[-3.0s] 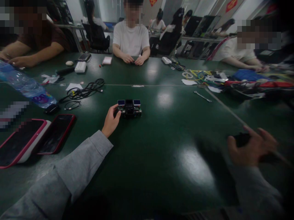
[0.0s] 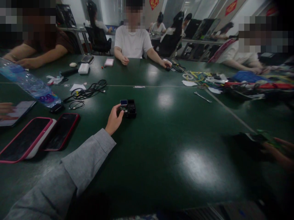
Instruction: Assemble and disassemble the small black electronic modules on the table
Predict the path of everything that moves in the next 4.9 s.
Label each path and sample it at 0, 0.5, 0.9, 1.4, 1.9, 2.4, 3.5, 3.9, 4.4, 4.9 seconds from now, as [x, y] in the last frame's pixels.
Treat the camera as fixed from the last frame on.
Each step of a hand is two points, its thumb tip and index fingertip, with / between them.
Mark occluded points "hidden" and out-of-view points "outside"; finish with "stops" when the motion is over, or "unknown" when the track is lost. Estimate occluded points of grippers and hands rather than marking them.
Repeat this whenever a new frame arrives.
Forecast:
black plastic module case: [249, 145] [249, 145] [187, 121] [150, 106] [143, 105] [143, 105] [146, 109] stops
green circuit board with small screen: hidden hidden hidden [152, 103] [145, 103] [144, 103] [146, 105] stops
left hand: [123, 111]/[121, 105] [123, 111]/[121, 105] [123, 111]/[121, 105] [123, 111]/[121, 105] [123, 111]/[122, 105] [121, 110]/[121, 105] [111, 107]/[114, 104] [113, 111]/[115, 112] [112, 111]/[111, 113] [112, 111]/[112, 114]

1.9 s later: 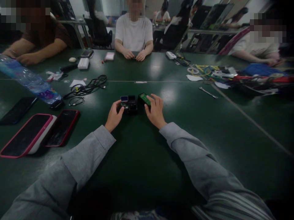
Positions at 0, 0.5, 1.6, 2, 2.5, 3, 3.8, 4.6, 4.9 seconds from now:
black plastic module case: [133, 105] [133, 105] [132, 106] [131, 106] [131, 108] [132, 108] [137, 112] [134, 115] [137, 116]
left hand: [123, 107]/[122, 101] [121, 106]/[121, 101] [110, 104]/[113, 100] [112, 107]/[115, 108] [111, 107]/[111, 109] stops
right hand: [146, 105]/[147, 96] [147, 104]/[145, 97] [141, 112]/[136, 108] [140, 112]/[136, 108] [140, 112]/[136, 108] [136, 113]/[134, 107] [139, 113]/[141, 105] [142, 112]/[140, 109] [138, 115]/[140, 104]

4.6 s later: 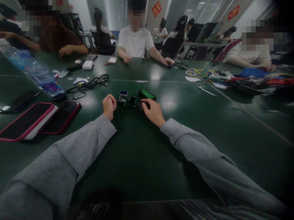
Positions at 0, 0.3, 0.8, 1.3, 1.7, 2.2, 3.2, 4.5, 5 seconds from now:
black plastic module case: [136, 103] [138, 103] [180, 114] [257, 135] stops
green circuit board with small screen: [122, 98] [122, 98] [122, 98] [122, 98] [124, 96] [125, 100] [130, 98] hidden hidden
left hand: [114, 100]/[114, 101] [114, 101]/[114, 101] [114, 100]/[116, 99] [115, 99]/[117, 96] [118, 99]/[120, 97] [115, 99]/[116, 96] stops

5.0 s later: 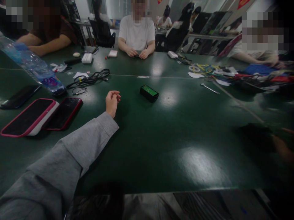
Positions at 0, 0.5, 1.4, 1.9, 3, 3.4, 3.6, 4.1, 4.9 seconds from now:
black plastic module case: [257, 137] [232, 128] [129, 100] [132, 103] [133, 104] [132, 104] [132, 105] [132, 105] [128, 101]
green circuit board with small screen: hidden [241, 126] [127, 98] [131, 101] [132, 103] [131, 104] [131, 104] [131, 104] [127, 101]
left hand: [116, 96]/[118, 93] [118, 96]/[120, 94] [124, 92]/[128, 92] [126, 95]/[127, 93] [127, 97]/[128, 93] [128, 97]/[128, 94] [127, 97]/[128, 94] [128, 97]/[129, 94] [123, 93]/[122, 90]

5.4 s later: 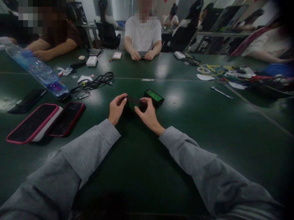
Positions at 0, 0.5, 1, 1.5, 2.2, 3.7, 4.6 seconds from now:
left hand: [126, 99]/[126, 94] [127, 102]/[129, 97] [132, 103]/[133, 97] [138, 108]/[137, 97] [140, 113]/[140, 99] [141, 110]/[134, 92] [140, 110]/[134, 92]
right hand: [136, 107]/[140, 100] [140, 112]/[132, 103] [132, 114]/[131, 103] [149, 109]/[150, 98] [158, 105]/[157, 98] [154, 106]/[159, 93] [159, 104]/[161, 91]

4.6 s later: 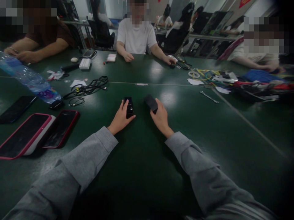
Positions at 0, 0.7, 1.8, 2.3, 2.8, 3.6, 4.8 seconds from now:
black plastic module case: [151, 104] [146, 103] [154, 98] [142, 106] stops
black plastic module case: [129, 107] [129, 107] [118, 102] [119, 106] [118, 104] [122, 105] [122, 106]
left hand: [135, 117]/[129, 99] [135, 116]/[128, 100] [123, 113]/[119, 99] [124, 115]/[123, 104] [128, 118]/[131, 110] [124, 111]/[122, 103] [125, 115]/[123, 103]
right hand: [152, 110]/[155, 98] [147, 111]/[146, 101] [151, 108]/[155, 96] [140, 112]/[144, 102] [141, 112]/[143, 102] [133, 119]/[130, 109] [133, 120]/[131, 109]

